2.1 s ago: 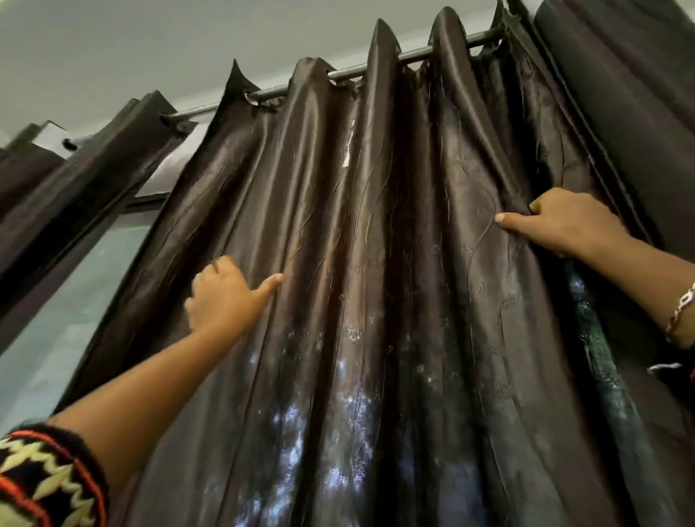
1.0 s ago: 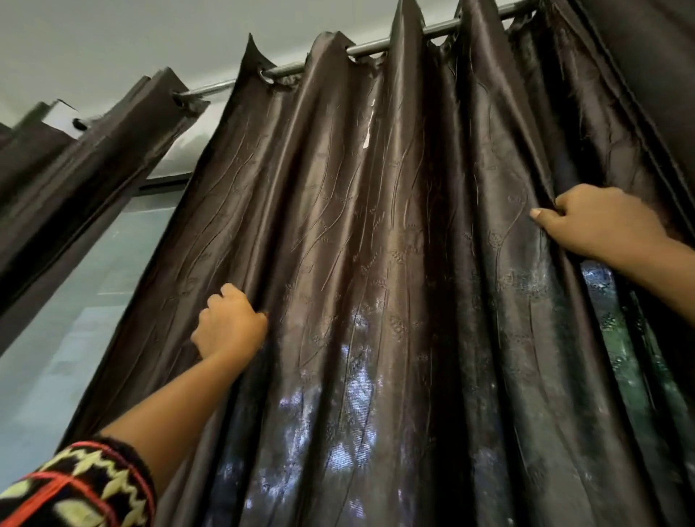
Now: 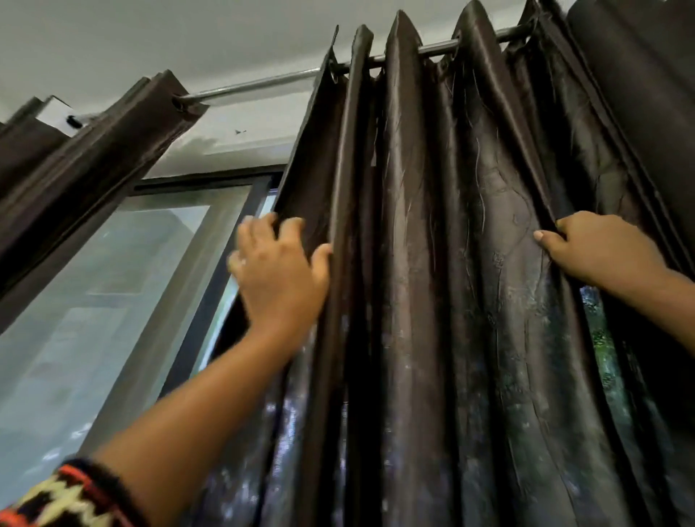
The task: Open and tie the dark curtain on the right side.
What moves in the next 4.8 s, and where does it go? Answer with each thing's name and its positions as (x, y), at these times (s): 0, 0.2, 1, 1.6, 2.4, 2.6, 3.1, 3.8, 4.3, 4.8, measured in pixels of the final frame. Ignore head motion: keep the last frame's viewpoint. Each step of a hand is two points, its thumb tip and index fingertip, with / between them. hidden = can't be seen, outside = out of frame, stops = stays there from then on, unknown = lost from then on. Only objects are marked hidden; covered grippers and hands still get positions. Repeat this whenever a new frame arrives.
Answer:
dark brown patterned curtain: (424, 315) (410, 310) (423, 312) (541, 315) (519, 334) (489, 330) (400, 270) (456, 330) (411, 458) outside
left hand: (326, 241)/(297, 224) (251, 294)/(211, 283) (248, 310)/(250, 296) (473, 277)/(475, 269) (498, 295)/(434, 301) (428, 317)/(401, 298) (319, 302)/(315, 294) (352, 337)/(350, 316) (327, 419)/(326, 381) outside/(327, 502)
right hand: (533, 230)/(565, 254) (534, 229)/(566, 250) (549, 229)/(581, 253) (576, 230)/(603, 252) (544, 260)/(587, 280) (489, 260)/(506, 276) (311, 239)/(317, 243) (564, 273)/(609, 270) (481, 360)/(486, 359) outside

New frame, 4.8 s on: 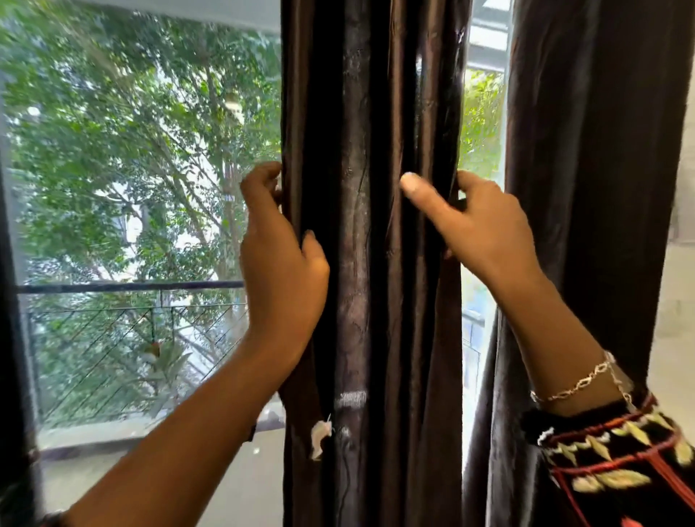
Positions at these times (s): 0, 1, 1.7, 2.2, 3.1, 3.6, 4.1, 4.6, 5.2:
dark brown patterned curtain: (369, 272) (336, 266) (336, 299) (336, 275) (320, 276) (320, 272) (316, 282) (333, 259) (327, 267)
dark fabric tieback strap: (302, 407) (302, 407) (240, 331) (244, 334) (221, 308) (222, 317) (224, 329) (264, 298) (245, 316)
left hand: (303, 233)/(280, 166) (375, 359)/(369, 335) (291, 375)/(247, 356) (314, 381)/(312, 375) (248, 305)/(205, 309) (224, 303)/(220, 309) (256, 297)/(244, 316) (272, 317)/(293, 313) (269, 307)/(275, 296)
right hand: (405, 172)/(431, 200) (372, 286)/(388, 323) (373, 309)/(388, 348) (349, 306)/(363, 349) (342, 324)/(367, 370) (337, 327)/(363, 375) (328, 338)/(326, 340) (283, 388)/(303, 301) (327, 332)/(320, 297)

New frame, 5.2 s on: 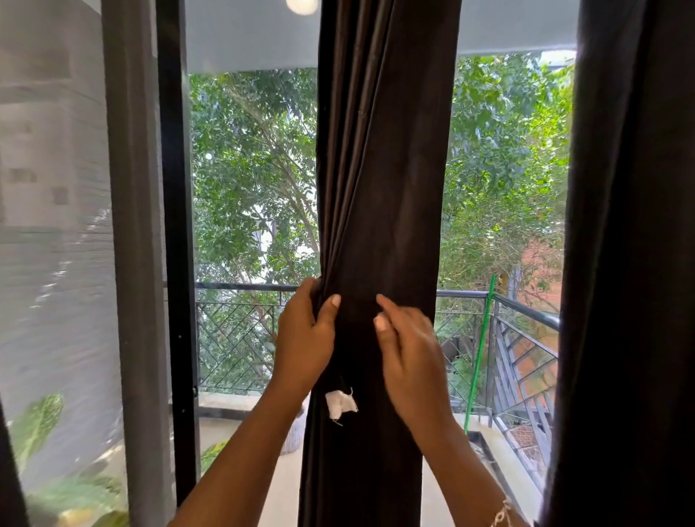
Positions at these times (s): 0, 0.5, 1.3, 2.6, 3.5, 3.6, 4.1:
dark brown patterned curtain: (380, 266) (369, 268) (353, 264) (348, 270) (349, 247) (349, 247) (342, 273)
dark fabric tieback strap: (318, 299) (311, 306) (331, 374) (363, 314) (364, 317) (361, 326) (347, 295)
left hand: (335, 293)/(340, 286) (335, 296)/(347, 289) (355, 281)/(366, 292) (336, 286)/(344, 280) (369, 283)/(350, 285) (356, 287)/(350, 286) (328, 294)/(338, 290)
right hand: (375, 316)/(376, 290) (375, 306)/(367, 294) (344, 371)/(344, 310) (360, 310)/(352, 320) (348, 323)/(341, 341) (343, 334)/(334, 342) (356, 269)/(348, 258)

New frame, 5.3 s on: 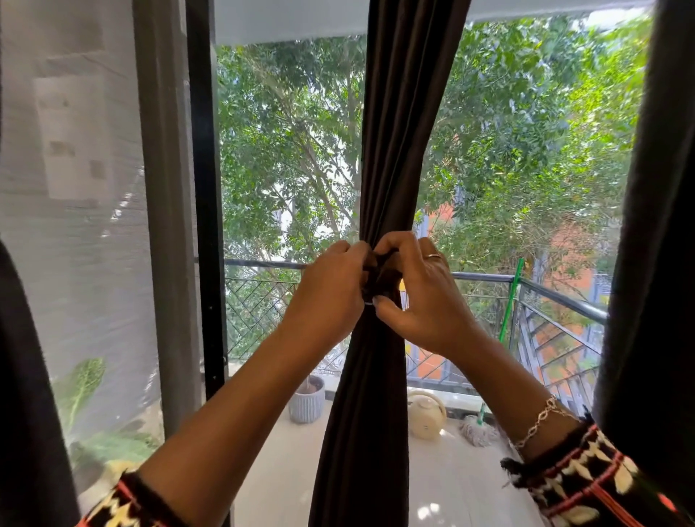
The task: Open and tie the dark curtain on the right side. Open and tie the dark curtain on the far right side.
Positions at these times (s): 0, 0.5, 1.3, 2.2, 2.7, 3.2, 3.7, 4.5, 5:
dark brown patterned curtain: (387, 228) (384, 252) (411, 241) (433, 111) (227, 24) (177, 57) (136, 104) outside outside
dark fabric tieback strap: (380, 277) (381, 287) (404, 279) (404, 279) (404, 279) (404, 279) (404, 279) (404, 279) hidden
left hand: (355, 268)/(365, 255) (357, 272)/(375, 273) (356, 224)/(348, 218) (476, 20)/outside (196, 8)/outside (142, 88)/(97, 25) (165, 190)/(129, 130) (333, 447)/(320, 373) (544, 487)/(519, 391)
right hand: (377, 298)/(375, 253) (394, 309)/(388, 305) (448, 264)/(449, 255) outside outside outside (203, 131)/(230, 85) (379, 431)/(402, 373) (630, 487)/(659, 417)

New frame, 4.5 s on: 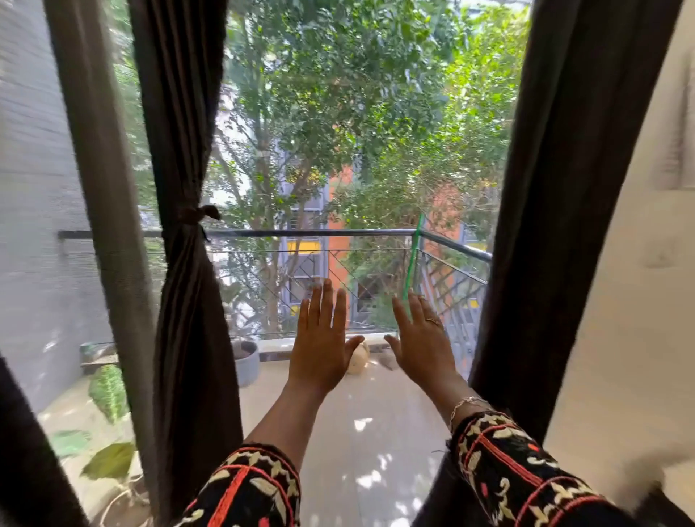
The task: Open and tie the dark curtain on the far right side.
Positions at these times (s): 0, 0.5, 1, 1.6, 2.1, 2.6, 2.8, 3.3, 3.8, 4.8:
dark curtain with white header: (559, 239) (559, 239) (559, 239) (543, 57) outside outside outside outside (576, 15) (632, 59)
left hand: (357, 346)/(338, 298) (486, 335)/(469, 286) (562, 172)/(551, 125) (479, 43)/(479, 33) outside outside outside outside (646, 6)/outside outside/(643, 53)
right hand: (384, 330)/(395, 289) (525, 324)/(537, 285) (583, 213)/(596, 173) (577, 13)/outside outside outside outside outside outside outside/(691, 85)

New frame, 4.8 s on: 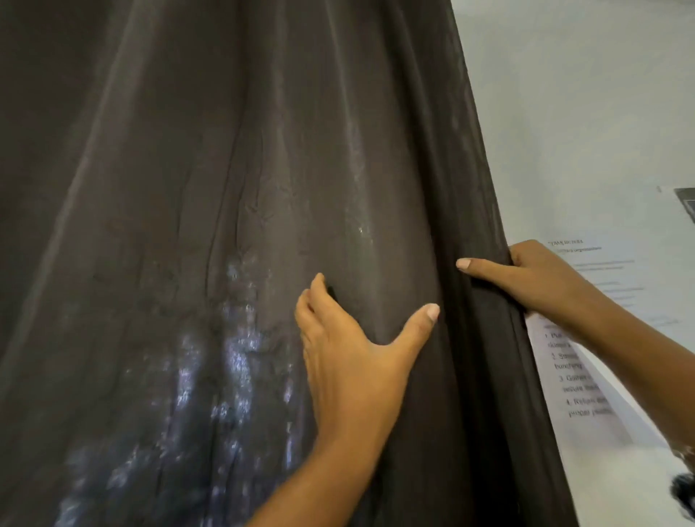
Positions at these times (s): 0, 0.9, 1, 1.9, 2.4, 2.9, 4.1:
dark curtain with white header: (282, 272) (240, 254) (254, 235) (336, 235) (245, 236) (236, 230) (288, 245)
left hand: (444, 308)/(324, 259) (442, 404)/(401, 313) (497, 460)/(434, 345) (475, 278)/(428, 279) (233, 206)/(141, 195) (303, 215)/(300, 215) (165, 323)/(165, 295)
right hand: (453, 261)/(474, 288) (444, 298)/(467, 342) (470, 295)/(486, 341) (502, 156)/(498, 191) (406, 159)/(430, 172) (424, 171)/(440, 191) (429, 167)/(442, 191)

